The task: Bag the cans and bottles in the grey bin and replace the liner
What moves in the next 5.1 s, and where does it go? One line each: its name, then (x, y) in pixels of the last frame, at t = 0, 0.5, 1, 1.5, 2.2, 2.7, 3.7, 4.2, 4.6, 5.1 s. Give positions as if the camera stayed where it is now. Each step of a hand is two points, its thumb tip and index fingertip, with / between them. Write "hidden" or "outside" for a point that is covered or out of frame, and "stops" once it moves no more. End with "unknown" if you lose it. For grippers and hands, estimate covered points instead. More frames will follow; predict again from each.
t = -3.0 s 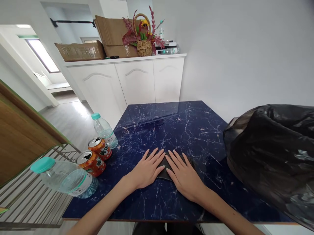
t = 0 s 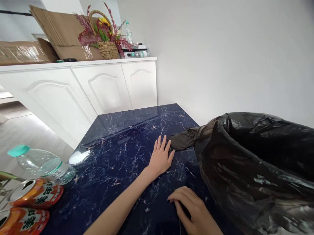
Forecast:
grey plastic bin: (253, 193) (253, 193) (202, 218) outside outside stops
translucent black bin liner: (258, 168) (258, 168) (221, 219) hidden hidden hidden hidden hidden hidden hidden
clear bottle with teal cap: outside outside outside outside outside outside (93, 171) (95, 169) (79, 189) hidden
clear bottle with teal cap: (44, 166) (44, 166) (44, 166) (44, 166) (44, 166) (44, 166) (44, 166) (44, 166) (44, 166) (49, 176)
left hand: (175, 153)/(172, 142) outside/(126, 211) outside outside unknown

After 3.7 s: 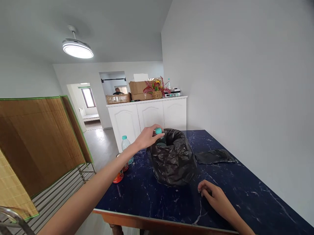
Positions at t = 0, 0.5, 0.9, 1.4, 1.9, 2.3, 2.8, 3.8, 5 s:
clear bottle with teal cap: (160, 140) (161, 140) (155, 145) hidden hidden hidden hidden hidden hidden
clear bottle with teal cap: (127, 148) (127, 148) (127, 148) (128, 151) (148, 120) hidden hidden hidden hidden
orange drink can: (125, 166) (125, 166) (125, 166) (125, 166) (125, 166) (125, 166) (125, 166) (157, 132) (162, 146)
orange drink can: (118, 177) (118, 177) (118, 177) (118, 177) (118, 177) (118, 177) (118, 177) (118, 177) (140, 130)
left hand: (165, 134)/(163, 131) (166, 140)/(167, 138) (151, 125)/(152, 128) (131, 138)/(129, 135) (140, 112)/(138, 110) (170, 141)/(173, 140) (130, 149)/(129, 146) (158, 134)/(154, 121) (138, 130)/(132, 121)

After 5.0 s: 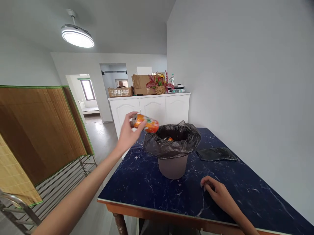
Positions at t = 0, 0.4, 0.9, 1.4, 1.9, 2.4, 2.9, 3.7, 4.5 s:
translucent black bin liner: (173, 142) (173, 142) (166, 140) (164, 124) (165, 108) (152, 85) (108, 158) (138, 175) (103, 181)
orange drink can: (145, 123) (173, 138) (173, 138) (173, 138) hidden hidden hidden hidden hidden
left hand: (146, 122)/(138, 114) (169, 129)/(166, 122) (154, 129)/(156, 134) (159, 114)/(156, 111) (151, 90)/(148, 89) (99, 62)/(93, 61) unknown
right hand: (204, 183)/(201, 186) (203, 183)/(201, 186) (200, 142)/(196, 143) (186, 120)/(185, 116) (196, 94)/(197, 92) (205, 60)/(207, 61) (186, 112)/(186, 110) unknown

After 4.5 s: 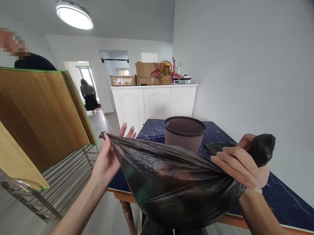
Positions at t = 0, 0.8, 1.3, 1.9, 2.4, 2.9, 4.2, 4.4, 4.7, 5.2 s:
translucent black bin liner: (177, 183) (169, 185) (165, 192) (169, 197) (167, 195) (168, 193) (168, 190) (168, 191) (168, 191) (165, 183)
left hand: (110, 130)/(117, 134) (151, 131)/(151, 140) (152, 139)/(152, 147) (156, 145)/(153, 151) (156, 144)/(154, 150) (167, 141)/(167, 144) (158, 148)/(156, 160) (159, 150)/(157, 159) (161, 160)/(162, 166) (157, 153)/(154, 162)
right hand: (247, 146)/(252, 149) (178, 171)/(175, 150) (162, 186)/(158, 153) (162, 184)/(161, 157) (164, 170)/(165, 150) (154, 156)/(158, 154) (165, 142)/(165, 150) (156, 154)/(156, 153) (158, 144)/(154, 154) (161, 154)/(157, 161)

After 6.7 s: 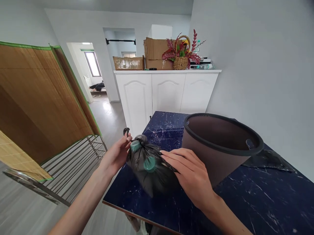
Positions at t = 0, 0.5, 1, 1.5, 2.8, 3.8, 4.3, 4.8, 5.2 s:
translucent black bin liner: (153, 168) (155, 175) (203, 223) hidden outside stops
spare black trash bag: (271, 161) (271, 161) (271, 161) (271, 161) (271, 161) (271, 161) (249, 150) (220, 159) (209, 183)
left hand: (132, 133)/(130, 135) (134, 123)/(136, 128) (130, 134)/(143, 137) (158, 142)/(159, 146) (166, 141)/(163, 145) (166, 144)/(164, 148) (166, 144)/(164, 148) (167, 145)/(165, 148) (184, 171)/(188, 172)
right hand: (172, 162)/(159, 158) (145, 152)/(143, 146) (226, 194)/(214, 192) unknown

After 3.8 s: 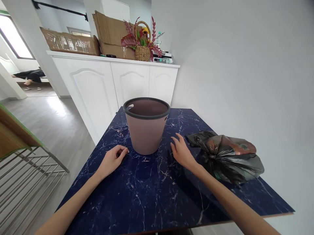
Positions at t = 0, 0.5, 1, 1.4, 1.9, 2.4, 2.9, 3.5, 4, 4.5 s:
spare black trash bag: (199, 139) (198, 138) (179, 153) (166, 192) (161, 184) (128, 202) (136, 205) (144, 181) hidden hidden
left hand: (128, 149)/(128, 152) (128, 149)/(128, 152) (129, 149)/(129, 152) (140, 181)/(148, 176) (135, 163)/(130, 177) (113, 164)/(111, 169) (93, 157)/(96, 151) (144, 195)/(139, 185) (145, 167)/(142, 189) (81, 121)/(88, 149)
right hand: (172, 142)/(171, 137) (180, 144)/(186, 140) (161, 184)/(158, 170) (175, 215)/(159, 200) (176, 169)/(173, 148) (154, 176)/(146, 168) (168, 161)/(162, 154) (164, 164)/(159, 152) (158, 175)/(165, 139) (164, 177)/(171, 166)

